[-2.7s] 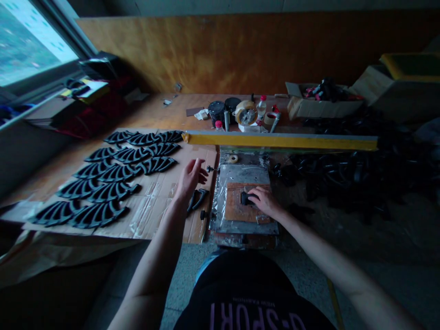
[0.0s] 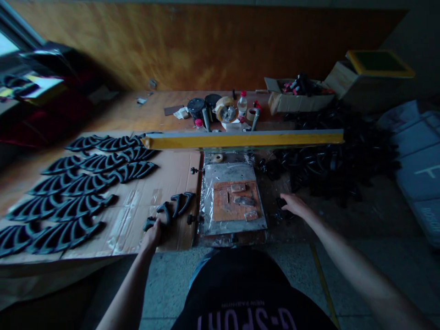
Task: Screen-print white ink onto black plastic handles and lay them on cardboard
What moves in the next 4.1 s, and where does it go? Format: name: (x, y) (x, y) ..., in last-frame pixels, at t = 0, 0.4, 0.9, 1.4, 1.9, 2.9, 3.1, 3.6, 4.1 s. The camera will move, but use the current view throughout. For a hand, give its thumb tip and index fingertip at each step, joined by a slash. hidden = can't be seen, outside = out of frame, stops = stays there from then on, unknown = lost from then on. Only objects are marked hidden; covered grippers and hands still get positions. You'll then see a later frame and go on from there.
screen-printing frame with yellow edge: (241, 142) (241, 142) (237, 192) (233, 195) (234, 195) (251, 141) (251, 141) (251, 141) (232, 194)
ink-covered squeegee: (230, 163) (230, 163) (230, 163) (226, 192) (226, 190) hidden hidden hidden (234, 132)
black plastic handle: (282, 204) (241, 194) hidden hidden hidden (207, 208) (149, 226) (152, 222) (152, 222)
black plastic handle: hidden hidden hidden hidden hidden (280, 203) (280, 203) (234, 195) hidden
left hand: (162, 216)/(164, 226) (174, 179)/(175, 185) (187, 190)/(200, 188) (206, 204)/(205, 198) (206, 204)/(205, 198) (210, 210)/(217, 214) (164, 219)/(171, 225) (168, 195)/(169, 205) (183, 187)/(200, 186)
right hand: (286, 205)/(282, 199) (252, 191)/(243, 188) unknown

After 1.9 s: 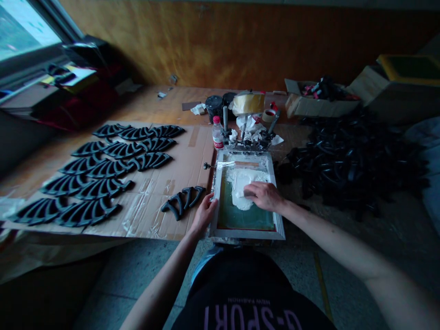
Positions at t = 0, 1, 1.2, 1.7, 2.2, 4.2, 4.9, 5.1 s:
screen-printing frame with yellow edge: (247, 194) (274, 142) (274, 142) (274, 142) (253, 192) (282, 145) (272, 143) (272, 143)
ink-covered squeegee: (243, 188) hidden hidden hidden (254, 132) stops
white tissue: hidden hidden hidden hidden hidden hidden (240, 190) (240, 202)
black plastic handle: hidden (219, 204) (163, 214) (165, 211) stops
black plastic handle: hidden (293, 208) (293, 208) (246, 194) hidden (251, 193) stops
left hand: (217, 200)/(215, 194) (222, 206)/(227, 211) (176, 210)/(181, 216) (182, 187)/(181, 197) (201, 180)/(215, 181) (204, 150)/(208, 146) (196, 187)/(202, 185) (199, 185)/(205, 183)
right hand: (246, 197)/(243, 193) (250, 206)/(246, 208) (294, 203)/(283, 197) (252, 194)/(245, 193) unknown

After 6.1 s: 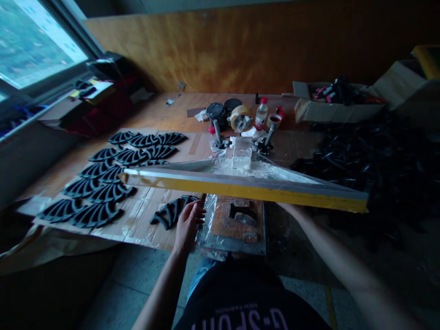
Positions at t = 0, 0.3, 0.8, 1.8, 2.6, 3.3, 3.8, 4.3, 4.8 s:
screen-printing frame with yellow edge: (244, 180) (244, 180) (244, 180) (243, 211) (241, 209) (262, 180) (281, 159) stops
ink-covered squeegee: (241, 152) (241, 152) (241, 152) (241, 152) (227, 214) (240, 151) stops
black plastic handle: (168, 215) (168, 215) (168, 215) (168, 215) (168, 215) (168, 215) (168, 215) (158, 221) (159, 203)
black plastic handle: (162, 218) (162, 218) (162, 218) (162, 218) (162, 218) (162, 218) (162, 218) (152, 226) (153, 203)
black plastic handle: (157, 221) (157, 221) (157, 221) (157, 221) (157, 221) (157, 221) (157, 221) (145, 231) (147, 204)
black plastic handle: (241, 212) (239, 208) (282, 188) hidden hidden hidden hidden hidden hidden
black plastic handle: hidden hidden hidden hidden hidden (224, 223) (187, 225) (191, 212) (193, 204)
black plastic handle: (177, 210) (177, 210) (177, 210) (177, 210) (177, 210) (177, 210) (177, 210) (167, 213) (168, 202)
left hand: (199, 205)/(201, 202) (204, 206)/(207, 202) (203, 204)/(207, 200) (186, 202)/(198, 200) (205, 213)/(206, 205) (170, 177)/(191, 175) (193, 223)/(205, 227) (157, 227)/(159, 237) (155, 207)/(154, 212)

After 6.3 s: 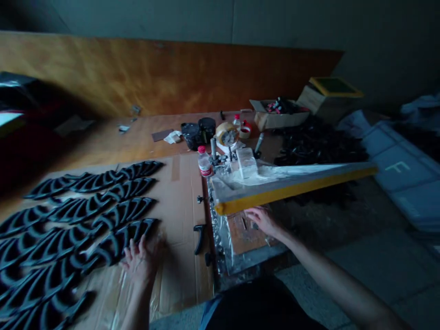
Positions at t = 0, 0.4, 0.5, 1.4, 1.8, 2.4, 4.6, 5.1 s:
screen-printing frame with yellow edge: (275, 182) (275, 182) (275, 182) (274, 214) (261, 222) (260, 222) (246, 180) (252, 180)
ink-covered squeegee: (246, 164) (246, 164) (246, 164) (246, 164) (251, 194) (264, 235) (258, 162) (258, 162)
black plastic handle: (113, 247) (123, 248) stops
black plastic handle: hidden (295, 191) (293, 191) hidden hidden hidden (214, 249) (214, 249)
left hand: (158, 240)/(143, 236) (203, 238)/(195, 234) (208, 237)/(201, 233) (216, 211)/(222, 208) (228, 231)/(217, 221) (228, 231)/(219, 223) (210, 204)/(210, 203) (215, 192)/(222, 192)
right hand: (250, 215)/(245, 213) (286, 189)/(279, 186) (284, 190)/(278, 187) (266, 216)/(264, 215) (253, 197)/(251, 187) (264, 231)/(257, 233) (257, 223)/(250, 221) (251, 242)/(242, 221)

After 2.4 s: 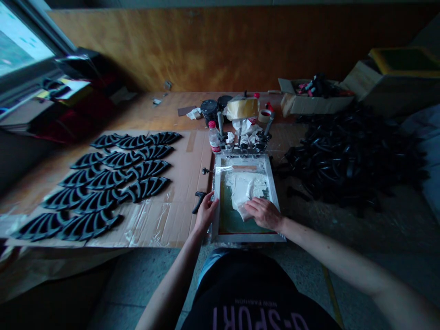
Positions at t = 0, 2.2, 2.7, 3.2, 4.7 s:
screen-printing frame with yellow edge: (247, 198) (241, 155) (242, 153) (248, 202) (258, 166)
ink-covered squeegee: (245, 207) (254, 137) stops
left hand: (219, 199)/(215, 193) (198, 166)/(203, 169) (199, 152)/(210, 157) (216, 199)/(213, 191) (198, 160)/(209, 159)
right hand: (251, 208)/(244, 208) (248, 201)/(243, 198) (237, 214)/(235, 195) (275, 169)/(276, 159) unknown

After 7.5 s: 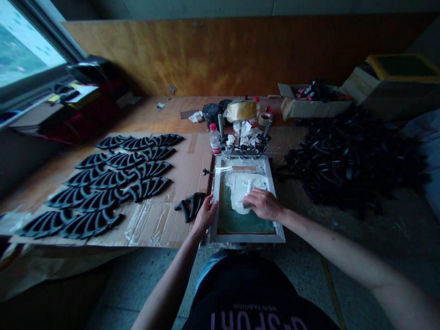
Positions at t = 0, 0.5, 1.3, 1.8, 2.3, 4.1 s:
screen-printing frame with yellow edge: (246, 199) (257, 165) (265, 149) (265, 149) (251, 197) (257, 147)
ink-covered squeegee: (242, 198) (248, 140) stops
black plastic handle: hidden hidden (281, 174) (253, 198) hidden (245, 197)
left hand: (218, 201)/(214, 195) (197, 157)/(207, 157) unknown
right hand: (246, 205)/(242, 204) (270, 178)/(271, 180) (287, 178)/(282, 171) (257, 197)/(252, 195) (273, 183)/(267, 180) (249, 199)/(251, 200)

